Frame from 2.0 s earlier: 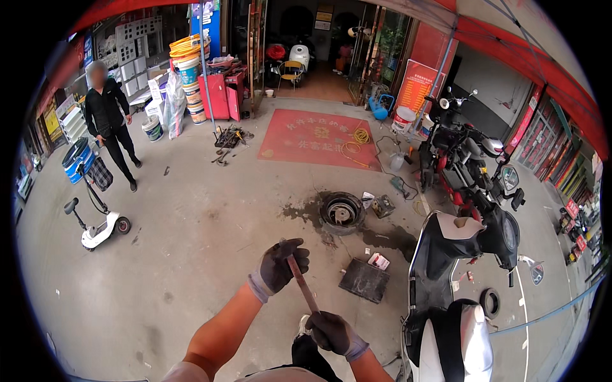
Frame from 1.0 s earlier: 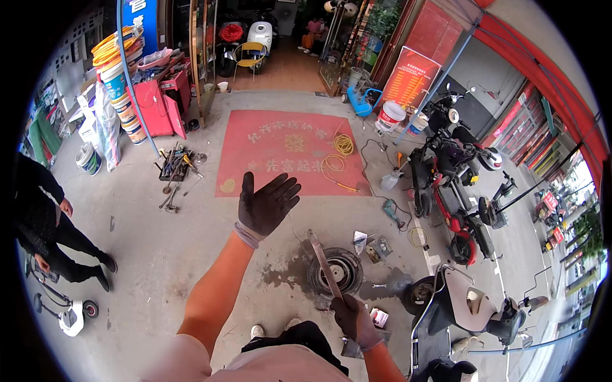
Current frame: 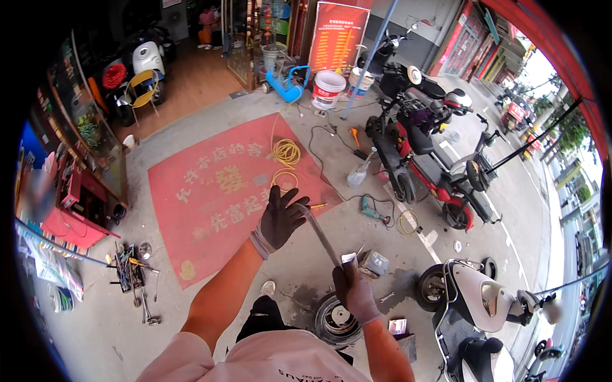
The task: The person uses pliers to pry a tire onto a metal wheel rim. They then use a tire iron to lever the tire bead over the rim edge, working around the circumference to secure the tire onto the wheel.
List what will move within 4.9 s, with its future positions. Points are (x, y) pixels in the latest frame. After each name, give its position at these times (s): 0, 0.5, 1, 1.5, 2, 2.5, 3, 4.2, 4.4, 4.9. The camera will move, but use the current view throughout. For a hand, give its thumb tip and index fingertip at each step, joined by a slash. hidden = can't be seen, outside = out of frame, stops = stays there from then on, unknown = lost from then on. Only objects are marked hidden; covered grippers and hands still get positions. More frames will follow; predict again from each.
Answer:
metal tire iron: (324, 240) (377, 212) (398, 188) (433, 193) (434, 206) (441, 206) (445, 239) (371, 360) (281, 352) (269, 348)
left hand: (277, 190)/(303, 192) (350, 177)/(359, 189) (400, 159)/(400, 157) (443, 184)/(442, 191) (457, 163)/(454, 175) (471, 174)/(460, 189) (472, 140)/(469, 156) (403, 200)/(402, 202) (373, 186)/(371, 189) (388, 229)/(383, 229)
right hand: (350, 266)/(353, 270) (375, 242)/(375, 242) (392, 216)/(390, 219) (424, 205)/(414, 208) (415, 221)/(412, 221) (419, 229)/(416, 230) (429, 254)/(420, 257) (350, 336)/(350, 337) (276, 335)/(275, 334) (262, 332)/(263, 331)

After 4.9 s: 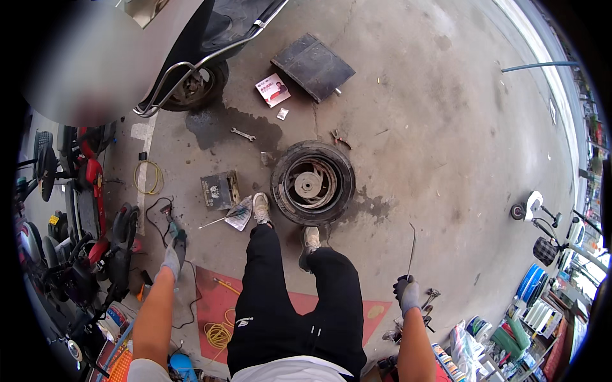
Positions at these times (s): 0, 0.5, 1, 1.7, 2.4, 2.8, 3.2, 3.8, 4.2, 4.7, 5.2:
metal tire iron: (412, 258) (372, 176) (379, 181) (378, 180) (383, 179) (357, 189) (309, 185) (292, 183) (278, 193) (307, 192) (298, 193)
left hand: (182, 234)/(186, 233) (274, 152)/(283, 155) (274, 150)/(280, 155) (275, 158)/(275, 160) (284, 160)/(283, 150) (282, 162)/(282, 151) (285, 157)/(285, 152) (286, 157)/(284, 153) (278, 162)/(278, 161) (277, 156)/(279, 161) (279, 162)/(276, 160)
right hand: (402, 281)/(400, 278) (367, 185)/(361, 185) (369, 191)/(362, 195) (368, 189)/(369, 196) (372, 188)/(372, 196) (351, 200)/(351, 207) (316, 195)/(316, 201) (292, 189)/(289, 188) (265, 202)/(275, 198) (319, 198)/(316, 201) (295, 196)/(291, 198)

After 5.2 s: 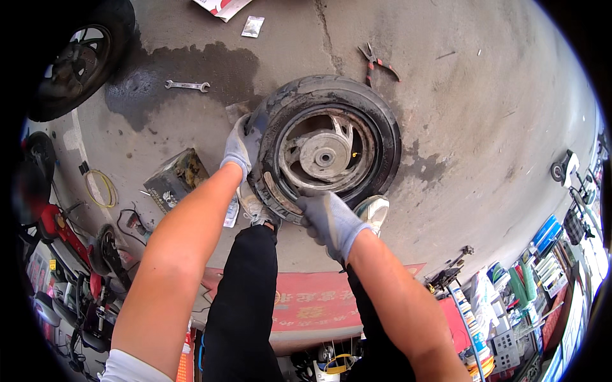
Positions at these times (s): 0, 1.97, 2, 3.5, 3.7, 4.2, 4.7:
metal tire iron: (304, 193) (337, 166) (331, 167) (302, 213) (301, 209) (301, 195) (289, 209)
left hand: (258, 123)/(252, 117) (259, 173)/(275, 168) (259, 175)/(278, 170) (274, 171)/(257, 166) (274, 168)/(257, 163) (268, 172)/(262, 164) (265, 176)/(254, 166)
right hand: (300, 202)/(292, 204) (362, 174)/(369, 165) (357, 175)/(364, 166) (300, 242)/(306, 220) (297, 233)/(300, 211) (316, 208)/(311, 202) (273, 234)/(275, 230)

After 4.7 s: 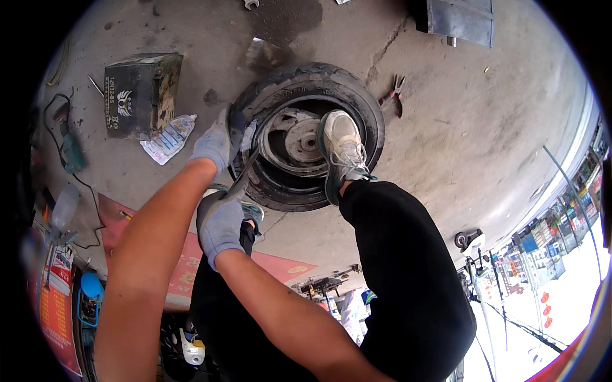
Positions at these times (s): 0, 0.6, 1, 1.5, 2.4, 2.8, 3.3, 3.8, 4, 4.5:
metal tire iron: (245, 172) (267, 185) (317, 153) (301, 170) (278, 193) (293, 166) (273, 190) (257, 192) (270, 189) (329, 163)
scooter wheel with black tire and metal rim: (307, 138) (299, 140) (298, 141) (297, 141) (298, 145) (305, 140) (293, 145) (279, 141) (282, 148) (302, 142)
left hand: (238, 127)/(228, 109) (249, 122)/(238, 108) (231, 160)/(251, 148) (234, 161)/(247, 148) (246, 149)/(236, 137) (240, 143)/(245, 133) (238, 153)/(231, 142) (233, 141)/(226, 130) (241, 145)/(230, 134) (247, 173)/(263, 163)
right hand: (218, 192)/(219, 188) (244, 219)/(245, 220) (335, 160)/(337, 157) (324, 188)/(322, 187) (272, 231)/(276, 234) (312, 171)/(325, 177) (279, 202)/(285, 211) (229, 213)/(235, 213) (240, 221)/(245, 217) (347, 173)/(339, 159)

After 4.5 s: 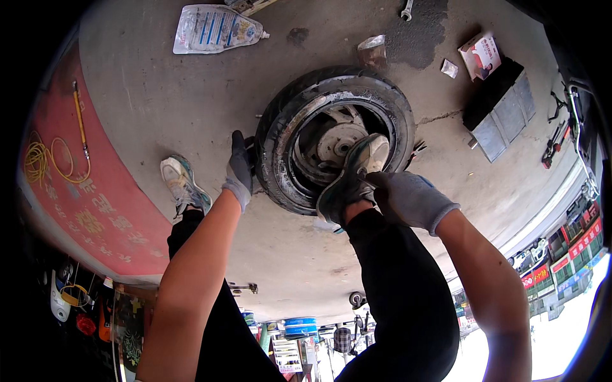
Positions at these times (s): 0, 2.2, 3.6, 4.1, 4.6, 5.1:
metal tire iron: (363, 176) (311, 194) (306, 184) (363, 183) (395, 158) (402, 165)
left hand: (240, 135)/(258, 136) (250, 151)/(268, 145) (207, 167)/(208, 156) (276, 173)/(274, 158) (360, 169)/(358, 158) (292, 75)/(313, 58)
right hand: (382, 193)/(371, 177) (330, 200)/(323, 193) (287, 224)/(293, 229) (362, 213)/(362, 204) (377, 178)/(388, 170) (385, 183)/(389, 175)

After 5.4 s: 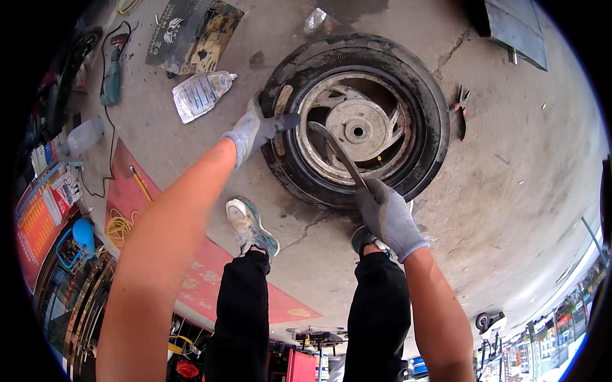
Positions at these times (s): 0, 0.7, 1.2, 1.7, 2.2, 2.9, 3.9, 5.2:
metal tire iron: (347, 161) (276, 169) (260, 177) (333, 186) (407, 162) (394, 153) (391, 227) hidden
left hand: (291, 110)/(273, 93) (284, 126)/(258, 100) (277, 126)/(251, 104) (269, 126)/(251, 106) (280, 129)/(252, 101) (272, 126)/(260, 105) (269, 128)/(256, 109) (283, 118)/(273, 92)
right hand: (365, 189)/(364, 188) (266, 187)/(259, 194) (221, 203)/(219, 204) (348, 228)/(348, 219) (445, 167)/(451, 169) (425, 125)/(427, 127) (397, 278)/(409, 251) (433, 166)/(433, 166)

